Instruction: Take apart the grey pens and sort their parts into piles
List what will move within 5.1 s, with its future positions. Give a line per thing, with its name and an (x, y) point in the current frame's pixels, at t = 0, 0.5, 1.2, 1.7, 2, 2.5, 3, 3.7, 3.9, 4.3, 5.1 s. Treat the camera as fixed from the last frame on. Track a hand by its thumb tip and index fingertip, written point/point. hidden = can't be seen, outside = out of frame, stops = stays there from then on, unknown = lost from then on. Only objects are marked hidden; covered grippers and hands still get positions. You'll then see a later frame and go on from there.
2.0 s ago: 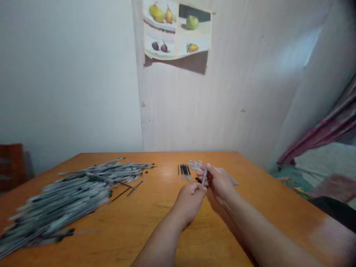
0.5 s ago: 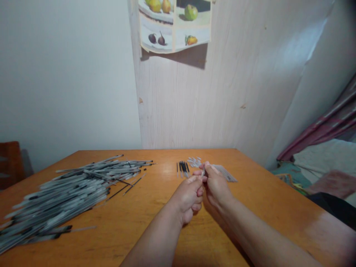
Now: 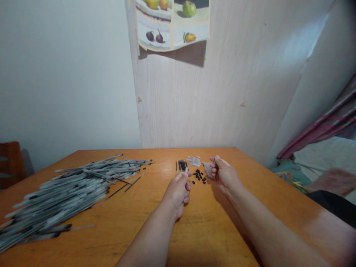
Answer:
translucent grey pen barrel: (186, 171) (176, 170) (175, 170) (175, 170) (174, 170) (176, 182) (183, 182) (198, 172) (214, 164) (221, 170) (222, 171)
clear pen cap: (212, 159) (208, 154) (197, 159) (197, 159) (197, 159) hidden hidden hidden hidden hidden hidden
left hand: (187, 174)/(191, 175) (178, 171)/(182, 172) (177, 171)/(180, 173) (176, 171)/(180, 173) (175, 172)/(179, 173) (175, 173)/(179, 172) (177, 172)/(179, 171) (183, 172)/(183, 173) (179, 172)/(179, 173) stops
right hand: (215, 155)/(212, 160) (206, 154)/(207, 158) (198, 160)/(197, 159) (197, 159)/(196, 159) (197, 159)/(196, 159) (197, 156)/(196, 157) (190, 185)/(192, 188) (207, 182)/(209, 188) (222, 175)/(225, 181) (229, 179)/(230, 182) (227, 176)/(230, 181)

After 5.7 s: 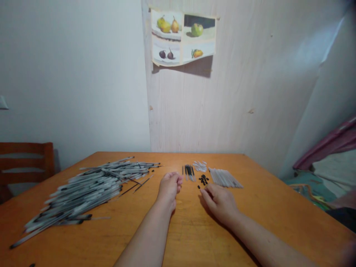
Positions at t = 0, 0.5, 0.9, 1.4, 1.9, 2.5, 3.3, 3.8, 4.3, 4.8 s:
translucent grey pen barrel: hidden hidden hidden hidden hidden hidden hidden hidden (125, 166) (154, 167)
left hand: (179, 174)/(178, 175) (168, 171)/(168, 170) (139, 176)/(139, 175) (103, 188)/(105, 185) (103, 190)/(106, 187) (107, 189)/(110, 186) (119, 180)/(126, 178) (121, 180)/(128, 181) (127, 175)/(134, 174) (153, 160)/(151, 159)

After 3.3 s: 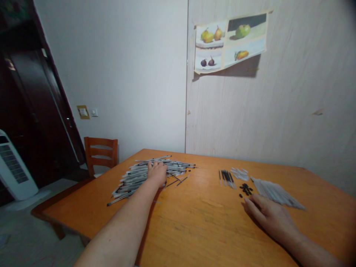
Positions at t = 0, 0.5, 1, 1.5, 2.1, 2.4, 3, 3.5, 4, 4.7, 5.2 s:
translucent grey pen barrel: hidden hidden (168, 162) (195, 166) (226, 178) (233, 182) (235, 180) (235, 180) (234, 180) (219, 178) (218, 180)
clear pen cap: hidden hidden hidden hidden (242, 188) (246, 192) (247, 195) (244, 194) (244, 195) (248, 197) (260, 180)
small black pen plug: hidden hidden hidden (190, 156) (209, 168) (216, 170) (224, 163) (225, 164) (224, 163) (208, 166) (208, 168)
left hand: (164, 173)/(168, 172) (165, 173)/(170, 175) (171, 170)/(175, 170) (194, 159)/(192, 158) (215, 168)/(213, 170) (223, 173)/(221, 174) (241, 180)/(238, 181) (241, 178)/(239, 185) (238, 176)/(239, 184) (220, 175)/(223, 179) (220, 177)/(223, 180)
right hand: (246, 203)/(253, 212) (246, 203)/(252, 212) (245, 203)/(252, 212) (245, 201)/(252, 210) (249, 195)/(245, 194) (247, 194)/(245, 202) (251, 191)/(244, 203) (246, 194)/(239, 205) (244, 198)/(233, 186) (248, 199)/(240, 203) (265, 181)/(260, 184)

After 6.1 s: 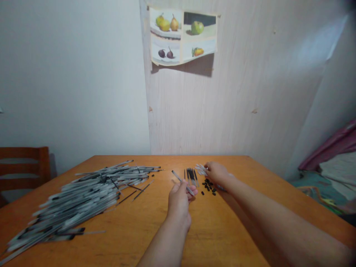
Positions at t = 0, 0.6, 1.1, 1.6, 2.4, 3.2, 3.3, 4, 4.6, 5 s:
translucent grey pen barrel: (183, 183) (183, 184) (185, 183) (198, 179) (205, 181) (196, 184) stops
small black pen plug: (172, 171) (173, 171) (175, 170) (200, 166) (219, 184) (211, 191) (211, 193) (210, 193) stops
left hand: (185, 181)/(188, 184) (186, 181)/(188, 184) (187, 181)/(190, 184) (203, 187)/(200, 188) (209, 186)/(211, 191) (197, 181)/(199, 184) (197, 180)/(198, 185) (199, 182)/(199, 183) (200, 181)/(197, 187) (200, 181)/(197, 187)
right hand: (207, 170)/(205, 169) (206, 170)/(205, 169) (208, 164)/(206, 166) (215, 177)/(214, 183) (220, 182)/(219, 186) (214, 189)/(211, 201) (212, 191)/(212, 202) (210, 194)/(212, 201) (212, 191)/(208, 204) (209, 194)/(210, 201)

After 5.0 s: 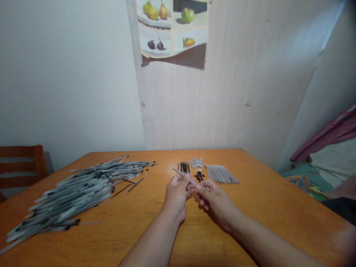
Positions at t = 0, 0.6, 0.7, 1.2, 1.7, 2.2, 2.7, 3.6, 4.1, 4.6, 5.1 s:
translucent grey pen barrel: (185, 177) (184, 177) (184, 177) (183, 178) (180, 177) (174, 176) (175, 176) (183, 178) (170, 175) (159, 174) (163, 173)
thin black ink refill: hidden hidden hidden hidden hidden hidden hidden (195, 187) (188, 184) (197, 177) (191, 171)
left hand: (190, 174)/(188, 179) (189, 173)/(186, 180) (188, 173)/(186, 180) (188, 174)/(186, 180) (183, 174)/(182, 179) (177, 173)/(176, 178) (177, 174)/(177, 178) (187, 175)/(186, 181) (173, 173)/(173, 176) (164, 171)/(164, 175) (167, 169)/(168, 175)
right hand: (198, 185)/(199, 192) (199, 185)/(199, 192) (201, 182)/(197, 192) (198, 186)/(199, 191) (199, 186)/(200, 189) (207, 185)/(206, 187) (203, 186)/(203, 185) (199, 190)/(198, 194) (204, 192)/(203, 198) (210, 186)/(211, 193) (199, 176)/(201, 181)

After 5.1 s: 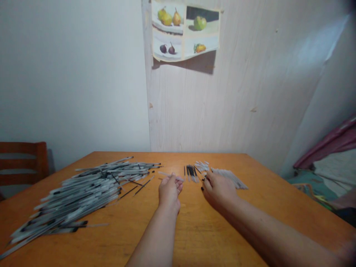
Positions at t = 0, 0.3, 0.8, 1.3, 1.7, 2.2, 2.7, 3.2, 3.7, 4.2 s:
translucent grey pen barrel: (171, 176) (172, 177) (172, 176) (172, 176) (175, 176) (195, 175) (234, 176) stops
left hand: (176, 171)/(176, 177) (176, 172)/(176, 177) (175, 173)/(177, 177) (176, 172)/(177, 177) (178, 174)/(180, 178) (192, 176)/(192, 179) (186, 176)/(185, 178) stops
right hand: (207, 180)/(209, 185) (202, 177)/(203, 180) (200, 179)/(201, 181) (200, 179)/(202, 182) (194, 180)/(194, 184) (207, 185)/(209, 191) (240, 185)/(243, 191) stops

